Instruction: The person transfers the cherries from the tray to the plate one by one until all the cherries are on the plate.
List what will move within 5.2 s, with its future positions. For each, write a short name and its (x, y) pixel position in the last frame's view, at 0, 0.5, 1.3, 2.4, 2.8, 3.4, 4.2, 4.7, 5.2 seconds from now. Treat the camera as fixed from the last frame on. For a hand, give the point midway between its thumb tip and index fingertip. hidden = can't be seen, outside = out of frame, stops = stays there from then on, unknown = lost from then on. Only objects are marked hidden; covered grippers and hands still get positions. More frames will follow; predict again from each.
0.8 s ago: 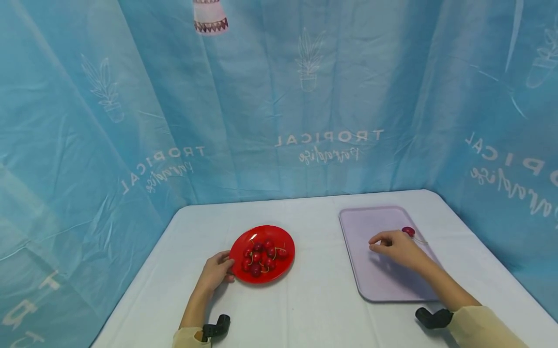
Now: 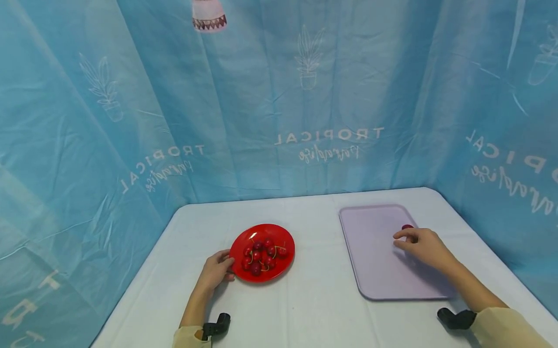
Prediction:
dark red cherry with stem: (407, 228) (407, 228) (408, 229) (398, 227) (386, 227) (368, 227) (346, 228) (327, 230) (311, 230)
right hand: (397, 241) (414, 239) (426, 244) (418, 239) (407, 235) (387, 235) (364, 237) (345, 237) (327, 237)

